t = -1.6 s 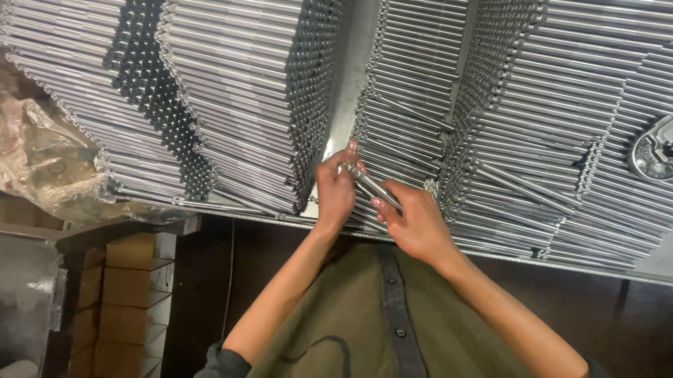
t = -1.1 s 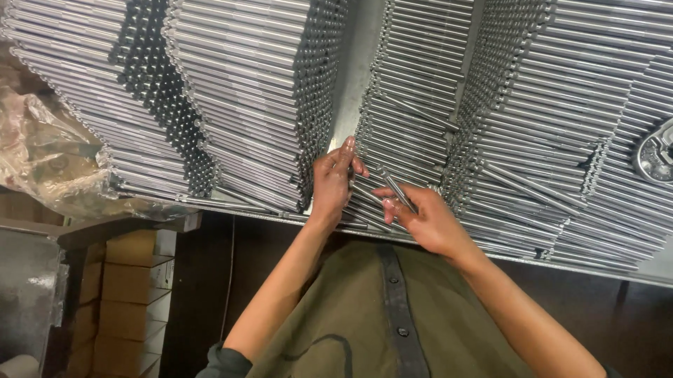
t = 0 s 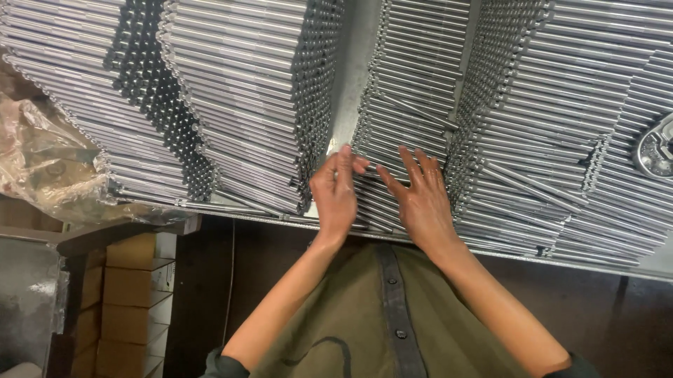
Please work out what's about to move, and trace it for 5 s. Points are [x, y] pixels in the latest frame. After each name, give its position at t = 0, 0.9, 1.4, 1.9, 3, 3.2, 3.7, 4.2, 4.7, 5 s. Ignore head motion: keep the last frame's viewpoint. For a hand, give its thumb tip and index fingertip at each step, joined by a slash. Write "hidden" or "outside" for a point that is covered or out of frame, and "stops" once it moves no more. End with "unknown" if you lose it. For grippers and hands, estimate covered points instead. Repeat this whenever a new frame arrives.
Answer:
small metal ring gauge: hidden hidden [366, 117] [365, 118] [356, 126] [358, 130] [352, 112] [367, 39] [387, 21] [388, 21]
steel rod: [416, 111] [416, 111] [416, 111] [416, 111] [416, 111] [416, 111] [416, 111] [428, 47] outside [437, 3]
left hand: [344, 147]/[365, 172] [371, 117]/[386, 146] [392, 102]/[392, 97] [387, 107]/[387, 88] [378, 115]/[379, 96] [380, 120]/[381, 103] [372, 98]/[369, 79] [378, 30]/outside [400, 19]/outside [399, 18]/outside
right hand: [397, 188]/[379, 169] [388, 135]/[371, 104] [394, 87]/[380, 51] [392, 84]/[382, 48] [397, 77]/[386, 42] [396, 78]/[391, 43] [406, 65]/[405, 29] [446, 33]/[467, 2] [447, 31]/[480, 4] [445, 34]/[481, 8]

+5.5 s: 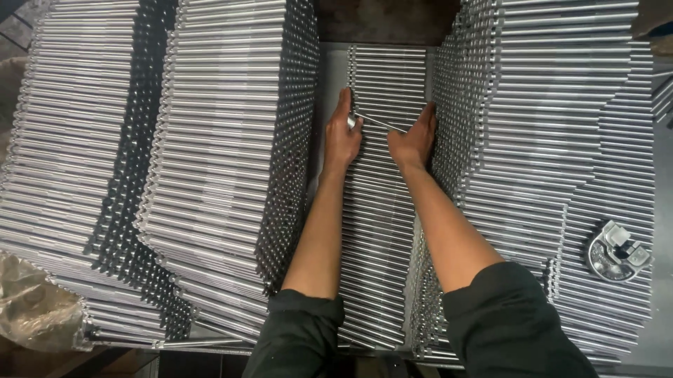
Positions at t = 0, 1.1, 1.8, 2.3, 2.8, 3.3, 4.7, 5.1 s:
small metal ring gauge: [352, 122] [353, 116] [339, 186] [347, 193] [337, 171] [351, 152] [404, 243] [407, 233]
left hand: [360, 119]/[347, 86] [360, 114]/[350, 85] [340, 191]/[342, 165] [351, 188]/[343, 159] [350, 167]/[335, 141] [363, 149]/[348, 119] [434, 249]/[424, 209] [420, 210]/[425, 190]
right hand: [399, 137]/[433, 106] [384, 144]/[403, 105] [385, 222]/[386, 183] [387, 202]/[409, 175] [396, 183]/[429, 155] [388, 174]/[427, 141] [519, 237]/[570, 218] [432, 268]/[480, 216]

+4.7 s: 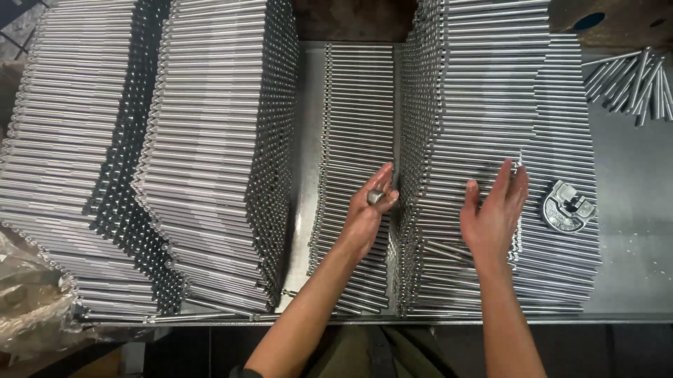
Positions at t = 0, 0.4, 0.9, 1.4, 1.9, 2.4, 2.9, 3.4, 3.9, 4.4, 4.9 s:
small metal ring gauge: [374, 196] [376, 185] [355, 179] [320, 268] hidden hidden hidden hidden [257, 302] hidden hidden
handful of steel rods: hidden [426, 182] [517, 156] [377, 282] [337, 304] [334, 317] [344, 293] [331, 309] [348, 271] [340, 297] [331, 280]
left hand: [400, 197]/[390, 166] [385, 162]/[389, 147] [338, 146]/[360, 163] [307, 232]/[331, 254] [299, 271]/[318, 285] [271, 280]/[293, 296] [253, 272]/[283, 288] [274, 268]/[306, 290] [235, 276]/[273, 289] [277, 268]/[300, 277] [271, 269]/[299, 280]
right hand: [471, 183]/[509, 160] [399, 213]/[434, 159] [492, 145]/[499, 142] [358, 300]/[375, 320] [338, 324]/[347, 329] [339, 347]/[330, 331] [361, 307]/[345, 288] [322, 323]/[330, 330] [357, 284]/[351, 272] [341, 314]/[336, 306] [349, 296]/[343, 276]

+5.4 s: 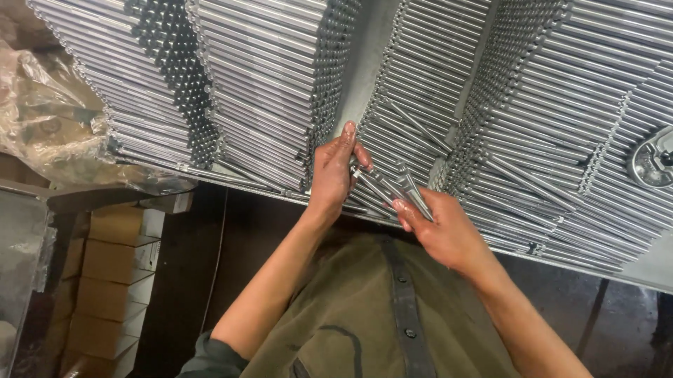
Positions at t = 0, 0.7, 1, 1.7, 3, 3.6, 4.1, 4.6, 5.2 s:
small metal ring gauge: hidden hidden [345, 159] [344, 150] [353, 130] [382, 67] [387, 64] [388, 59] [389, 55]
handful of steel rods: [400, 193] [402, 180] [381, 180] [374, 185] hidden hidden hidden hidden hidden
left hand: [349, 123]/[366, 161] [342, 120]/[364, 150] [359, 131]/[372, 162] [359, 121]/[371, 157] [377, 121]/[377, 108] [391, 64]/[388, 23] [405, 55]/[388, 22] [401, 56]/[389, 14] [404, 55]/[396, 10]
right hand: [394, 199]/[401, 223] [392, 188]/[401, 191] [380, 187]/[382, 182] [390, 195]/[370, 167] [381, 173]/[386, 140] [399, 102]/[422, 58] [435, 85]/[478, 53] [443, 83]/[484, 46] [402, 107]/[415, 72]

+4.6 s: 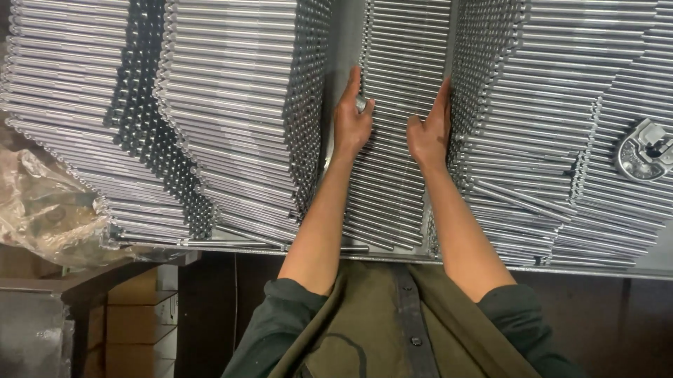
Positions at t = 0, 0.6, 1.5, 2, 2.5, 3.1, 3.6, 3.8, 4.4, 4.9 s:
small metal ring gauge: [361, 104] [362, 99] [364, 91] [364, 84] [355, 98] [364, 146] [322, 208] [311, 211] [264, 224] [289, 265]
left hand: [373, 99]/[353, 65] [376, 97]/[359, 59] [375, 88]/[361, 50] [376, 84]/[361, 45] [372, 94]/[352, 61] [378, 133]/[371, 93] [342, 195]/[352, 171] [332, 200]/[340, 179] [287, 203]/[285, 190] [308, 249]/[304, 239]
right hand: [417, 117]/[449, 79] [382, 148]/[388, 113] [405, 120]/[441, 81] [414, 97]/[446, 63] [414, 107]/[445, 77] [358, 217]/[367, 216] [356, 251]/[355, 250] [333, 256]/[331, 256] [329, 252]/[334, 250] [347, 238]/[349, 237]

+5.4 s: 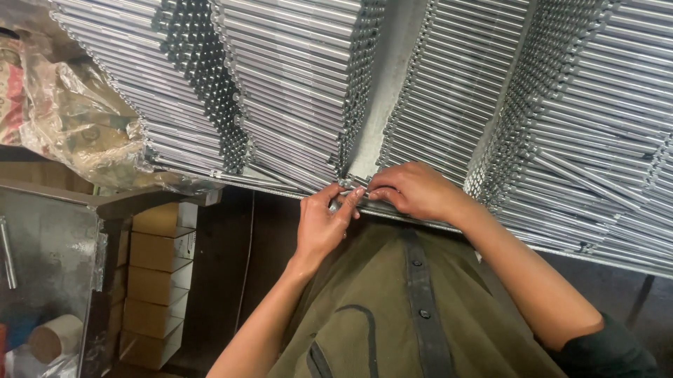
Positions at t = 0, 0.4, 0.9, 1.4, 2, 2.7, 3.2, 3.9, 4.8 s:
small metal ring gauge: [335, 205] [326, 216] [321, 220] [317, 223] hidden hidden hidden hidden [396, 142]
steel rod: [381, 189] [384, 193] [389, 194] [384, 192] [388, 193] [390, 192] [389, 191] [399, 194] hidden
left hand: [362, 192]/[357, 199] [349, 200]/[345, 215] [341, 207]/[322, 198] [334, 214]/[328, 199] [364, 204]/[358, 205] [349, 204]/[344, 206] [360, 201]/[356, 202] [374, 210]/[377, 184] [405, 141]/[411, 91]
right hand: [374, 193]/[369, 195] [395, 178]/[390, 178] [410, 198]/[405, 195] [394, 206]/[388, 207] [415, 196]/[412, 193] [424, 201]/[421, 197] [420, 203]/[415, 200] [458, 225]/[445, 214] [441, 156]/[492, 121]

